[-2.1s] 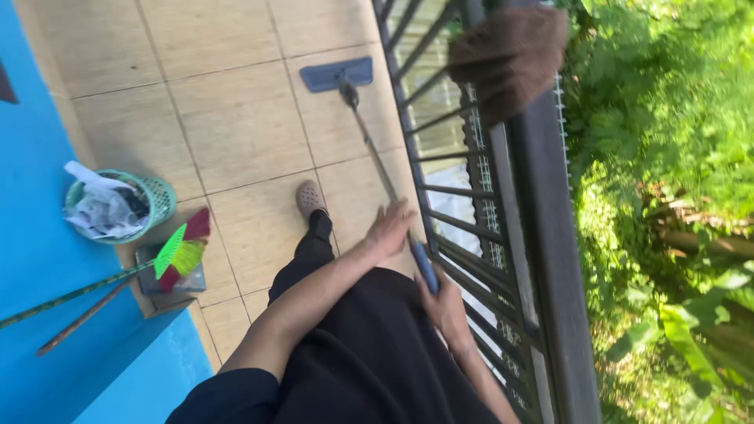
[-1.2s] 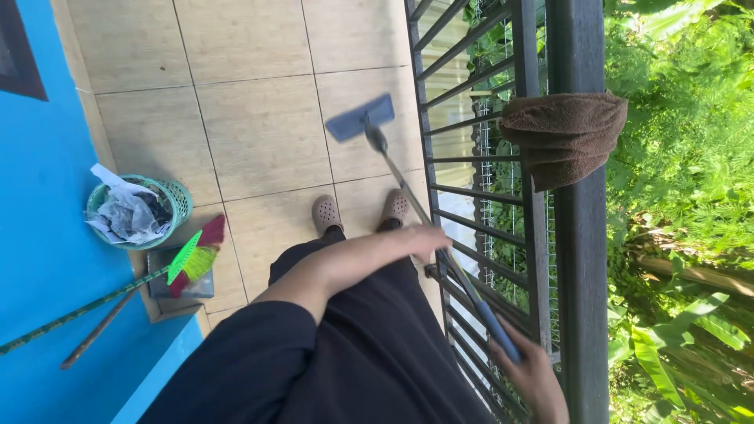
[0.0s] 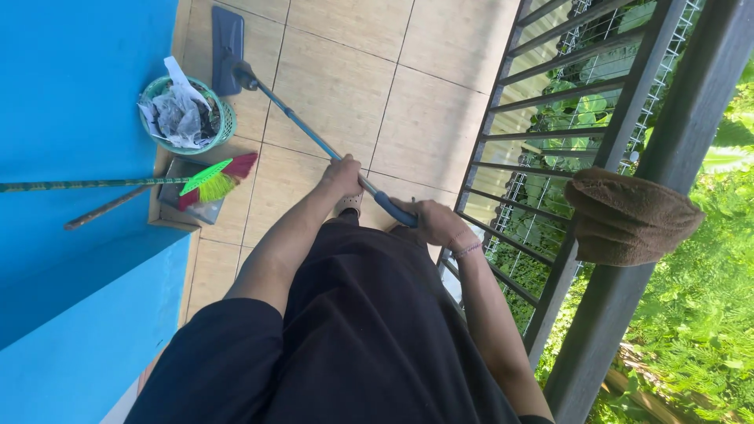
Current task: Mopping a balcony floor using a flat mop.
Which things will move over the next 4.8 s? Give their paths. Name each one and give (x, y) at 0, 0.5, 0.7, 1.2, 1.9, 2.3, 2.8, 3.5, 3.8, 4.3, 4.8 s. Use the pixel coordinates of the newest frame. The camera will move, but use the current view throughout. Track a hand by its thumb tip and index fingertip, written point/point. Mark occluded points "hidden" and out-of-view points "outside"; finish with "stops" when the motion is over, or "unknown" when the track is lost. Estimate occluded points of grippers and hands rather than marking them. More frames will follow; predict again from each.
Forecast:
blue flat mop: (290, 113) (344, 161) (386, 187) (465, 230) (352, 124) (440, 211) (493, 296) (472, 223) (491, 278) (480, 299) (483, 260)
left hand: (359, 186)/(356, 176) (413, 237)/(404, 221) (444, 281)/(436, 263) (488, 348)/(477, 331) (372, 209)/(371, 200) (446, 304)/(450, 298) (482, 391)/(479, 381) (433, 293)/(440, 285) (460, 364)/(462, 352) (466, 397)/(463, 388) (457, 329)/(457, 328)
right hand: (404, 234)/(394, 210) (473, 297)/(450, 266) (504, 355)/(486, 321) outside/(519, 396) (393, 277)/(406, 269) (495, 407)/(489, 364) outside (477, 395)/(483, 359) outside outside outside/(500, 402)

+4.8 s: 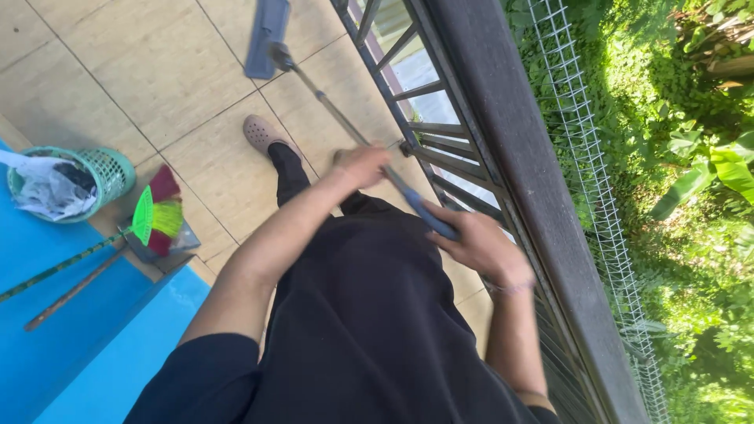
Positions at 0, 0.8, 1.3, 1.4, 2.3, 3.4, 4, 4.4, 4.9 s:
blue flat mop: (322, 97) (416, 185) (326, 132) (303, 112) (351, 74) outside (93, 51) (2, 79) outside
left hand: (384, 174)/(386, 173) (473, 280)/(465, 274) (405, 205)/(405, 197) (384, 188)/(386, 172) (436, 184)/(432, 176) outside (261, 22)/(261, 20) outside outside
right hand: (431, 239)/(419, 202) (537, 383)/(524, 332) (447, 278)/(447, 242) (418, 249)/(414, 214) (459, 235)/(463, 196) outside outside outside (145, 9)/outside

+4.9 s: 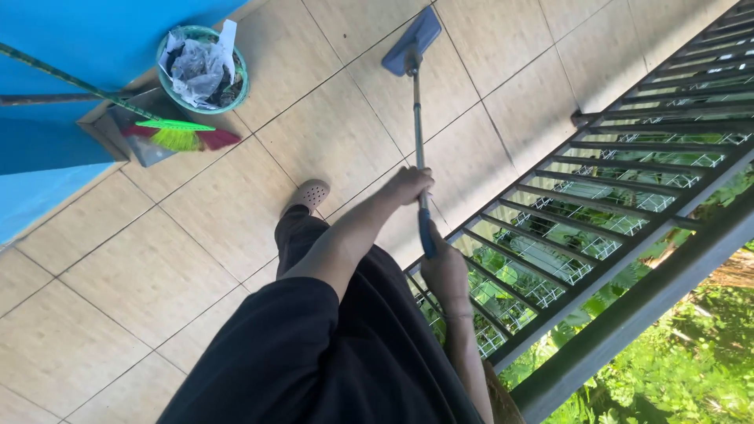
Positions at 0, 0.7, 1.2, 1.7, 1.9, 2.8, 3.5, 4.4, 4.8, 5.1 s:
blue flat mop: (417, 108) (370, 126) (489, 254) (460, 203) (413, 166) (498, 238) (462, 249) (455, 319) (460, 281) (427, 183)
left hand: (428, 191)/(426, 191) (412, 210)/(405, 207) (449, 344)/(453, 345) (433, 295)/(432, 294) (408, 260)/(407, 255) (428, 295)/(430, 298) (415, 328)/(416, 330) (382, 390)/(388, 389) (401, 350)/(405, 344) (398, 278)/(399, 277)
right hand: (424, 258)/(426, 225) (449, 287)/(440, 252) outside/(474, 399) (442, 381)/(452, 345) (424, 336)/(425, 305) (438, 375)/(458, 352) outside/(446, 393) outside outside/(406, 412) (393, 374)/(405, 336)

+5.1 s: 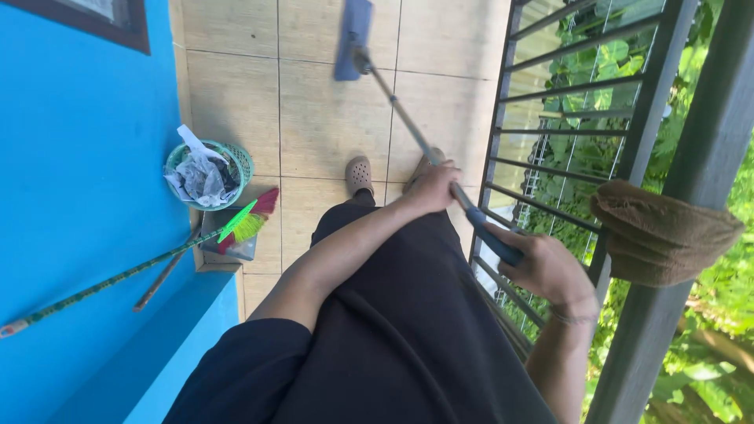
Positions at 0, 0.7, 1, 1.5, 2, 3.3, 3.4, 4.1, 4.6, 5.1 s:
blue flat mop: (394, 100) (285, 105) (331, 78) (459, 97) (346, 98) (300, 91) (339, 95) (384, 96) outside outside
left hand: (454, 190)/(451, 188) (372, 157)/(369, 156) (402, 139)/(400, 137) (478, 190)/(480, 191) (409, 170)/(409, 164) (370, 164)/(374, 164) (404, 173)/(407, 171) (442, 193)/(443, 187) (325, 107)/(310, 61) (337, 103)/(333, 37)
right hand: (497, 266)/(483, 230) (427, 196)/(410, 173) (438, 189)/(440, 165) (519, 265)/(513, 220) (470, 223)/(449, 187) (418, 214)/(415, 194) (461, 235)/(459, 213) (486, 261)/(480, 229) (329, 97)/(329, 80) (341, 77)/(346, 56)

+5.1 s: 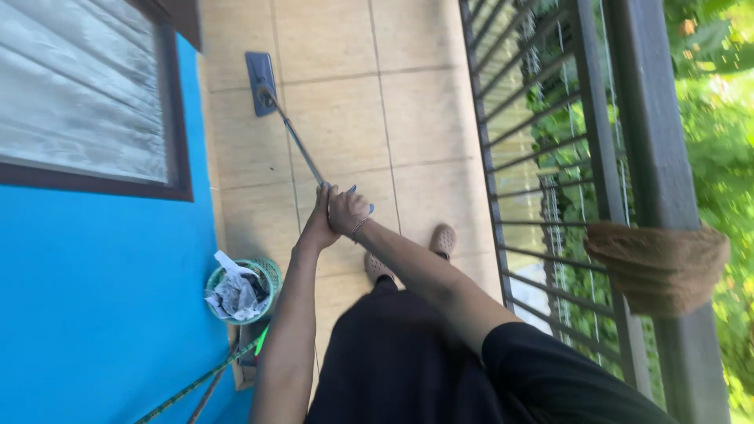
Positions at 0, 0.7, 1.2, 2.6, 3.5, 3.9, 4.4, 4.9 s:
blue flat mop: (287, 122) (523, 214) (407, 221) (497, 295) (391, 260) (403, 297) (523, 301) (503, 211)
left hand: (338, 228)/(326, 181) (528, 293)/(532, 287) (484, 288)/(483, 284) (551, 386)/(537, 377) (432, 299)/(431, 295) (465, 338)/(458, 335) (558, 398)/(553, 398) (501, 309)/(516, 283)
right hand: (337, 207)/(338, 190) (563, 357)/(562, 328) (557, 340)/(533, 308) outside (527, 366)/(504, 337) (573, 409)/(542, 382) outside (539, 341)/(539, 330)

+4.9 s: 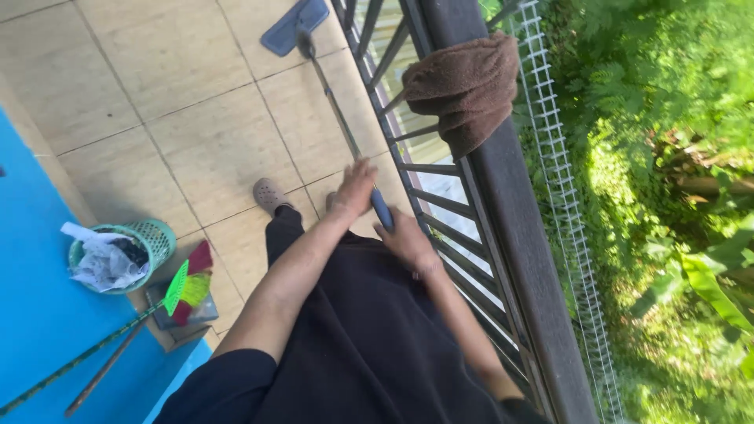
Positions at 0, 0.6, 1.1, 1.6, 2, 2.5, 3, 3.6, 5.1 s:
blue flat mop: (328, 91) (370, 165) (368, 169) (314, 165) (392, 214) (354, 205) (159, 178) (171, 179) outside
left hand: (366, 200)/(376, 169) (412, 241)/(431, 220) (419, 241)/(418, 242) (375, 222)/(384, 222) (470, 292)/(463, 288) (429, 276)/(423, 279) (280, 207)/(272, 185) (289, 187)/(273, 181) (130, 70)/(106, 53)
right hand: (373, 225)/(380, 213) (470, 309)/(469, 281) (478, 322)/(468, 282) (449, 302)/(421, 258) (539, 388)/(514, 339) (501, 365)/(480, 317) (303, 226)/(274, 207) (305, 211)/(280, 191) (132, 52)/(106, 50)

